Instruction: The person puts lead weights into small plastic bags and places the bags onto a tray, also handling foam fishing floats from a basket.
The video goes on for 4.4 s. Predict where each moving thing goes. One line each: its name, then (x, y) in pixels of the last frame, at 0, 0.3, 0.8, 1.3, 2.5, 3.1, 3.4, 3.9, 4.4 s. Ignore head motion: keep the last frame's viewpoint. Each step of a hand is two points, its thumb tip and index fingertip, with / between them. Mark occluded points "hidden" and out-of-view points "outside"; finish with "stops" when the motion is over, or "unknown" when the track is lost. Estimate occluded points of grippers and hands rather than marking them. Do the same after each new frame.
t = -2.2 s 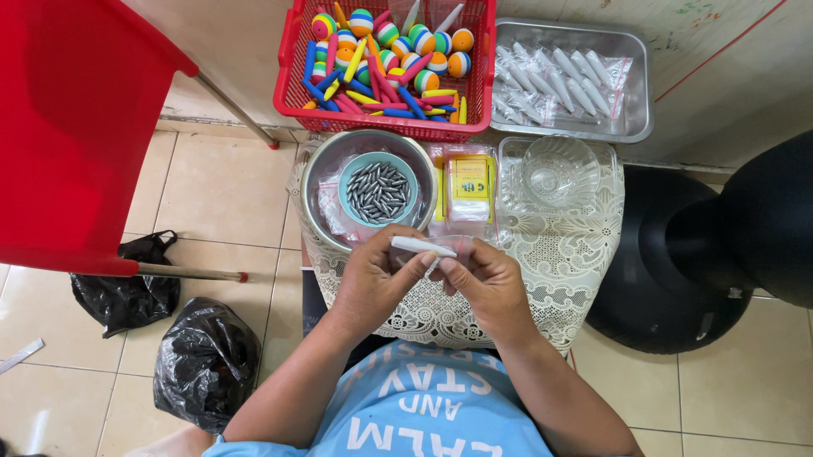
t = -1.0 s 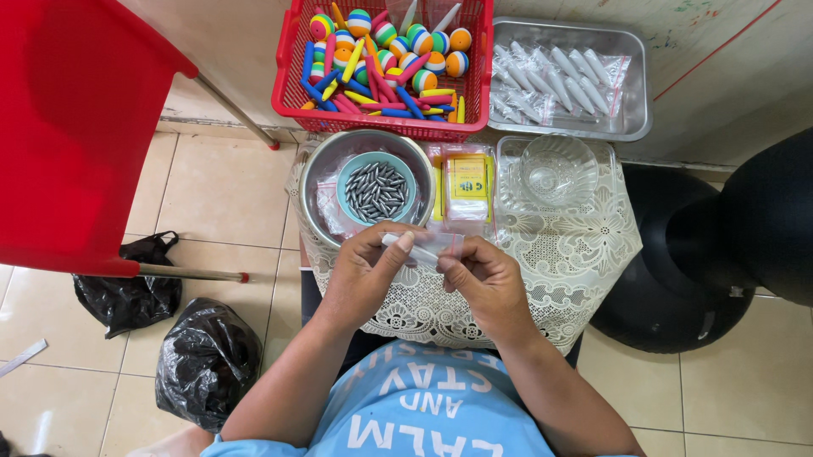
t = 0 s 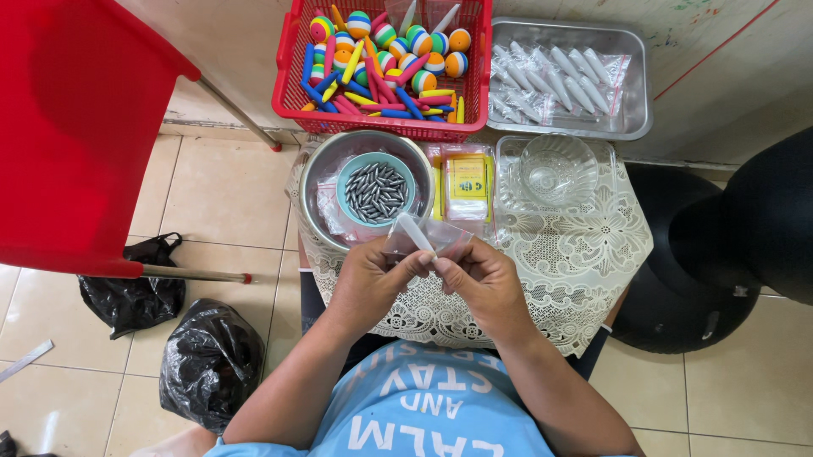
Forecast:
small plastic bag with white float: (423, 239) (426, 239) (430, 241) (416, 246) (433, 262) stops
left hand: (428, 255)/(429, 252) (432, 256)/(433, 249) (397, 234)/(412, 243) (436, 265)/(433, 249) (430, 270)/(438, 258) (446, 260)/(443, 255) (448, 259)/(445, 256) (443, 262)/(443, 258) (430, 249)/(428, 252)

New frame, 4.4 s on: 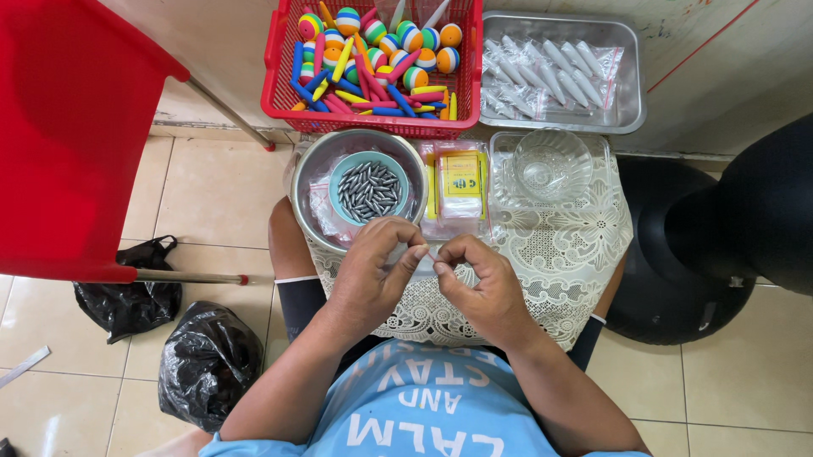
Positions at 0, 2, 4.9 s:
small plastic bag with white float: (428, 256) (523, 179) (539, 107)
right hand: (442, 268)/(438, 268) (545, 173)/(544, 166) (572, 67)/(579, 80)

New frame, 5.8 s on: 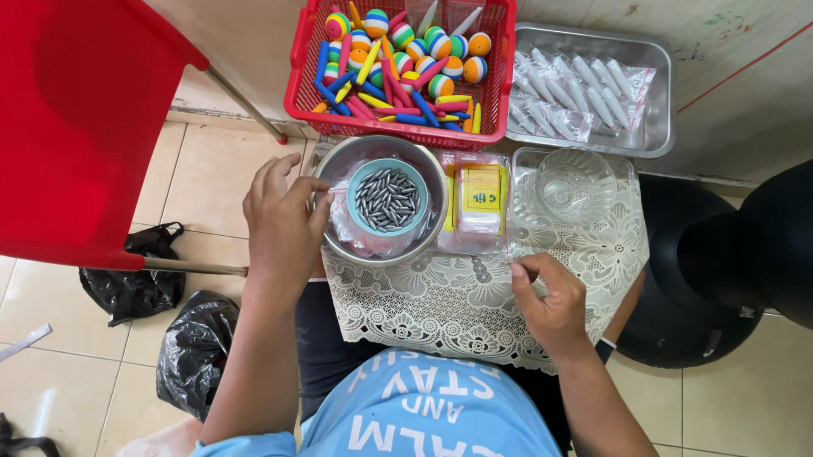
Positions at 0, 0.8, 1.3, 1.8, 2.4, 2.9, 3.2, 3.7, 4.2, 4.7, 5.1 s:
empty clear zip bag: (338, 209) (338, 193) (362, 200) (476, 304) (478, 296) (476, 293) (476, 291) (466, 281) (472, 284) (490, 265) (479, 271)
left hand: (328, 198)/(323, 190) (338, 180)/(325, 183) (333, 174)/(326, 172) (479, 311)/(475, 306) (468, 300)/(471, 298) (461, 288)/(465, 286) (461, 286)/(465, 283) (448, 293)/(456, 272) (466, 315)/(470, 301) (455, 304)/(454, 290) (456, 306)/(452, 297)
right hand: (522, 263)/(514, 270) (479, 292)/(477, 300) (485, 292)/(481, 301) (476, 312)/(474, 306) (501, 292)/(497, 288) (503, 284)/(496, 282) (504, 280)/(496, 278) (493, 271)/(484, 271) (472, 268)/(471, 267) (511, 256)/(519, 251) (527, 207)/(529, 208)

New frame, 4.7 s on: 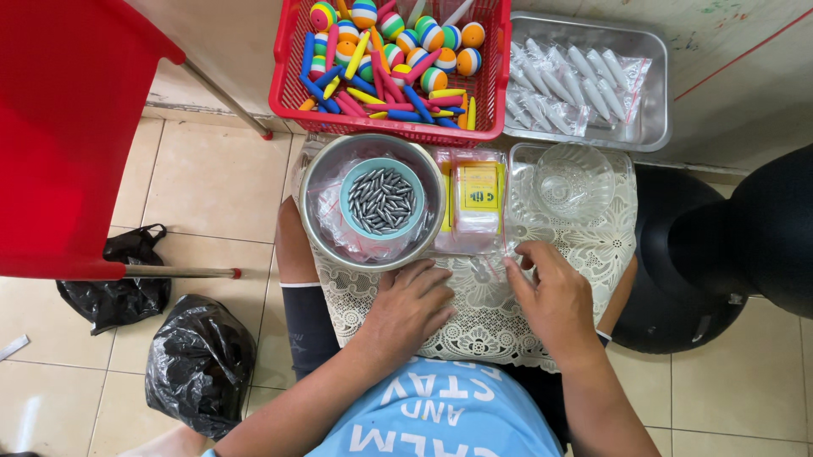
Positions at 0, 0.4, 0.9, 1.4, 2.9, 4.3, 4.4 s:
yellow foam stick float: (357, 55) (357, 55) (357, 55) (356, 55) (396, 92) (388, 65) (388, 61)
right hand: (510, 258)/(518, 253) (527, 210)/(529, 211) (494, 86)/(491, 83) (370, 111)/(367, 63) (453, 122)/(469, 129) (400, 89)/(385, 83) (410, 66)/(403, 70)

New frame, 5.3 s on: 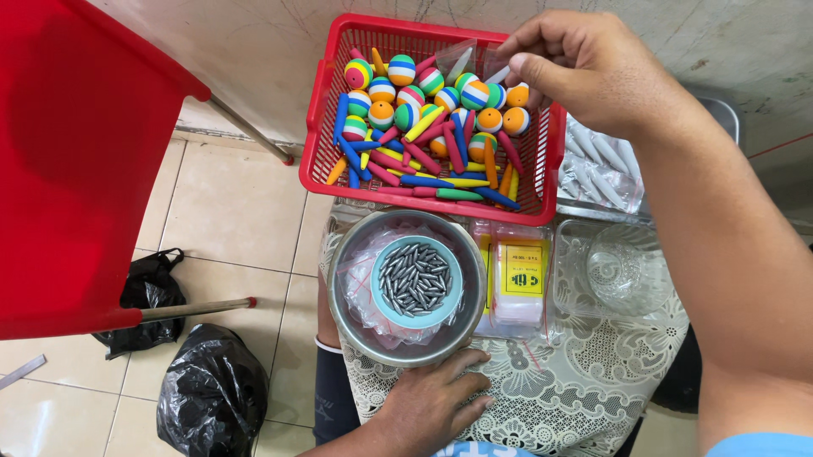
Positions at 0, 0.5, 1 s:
right hand: (514, 62)/(502, 58) (500, 100)/(489, 87) (432, 148)/(464, 137)

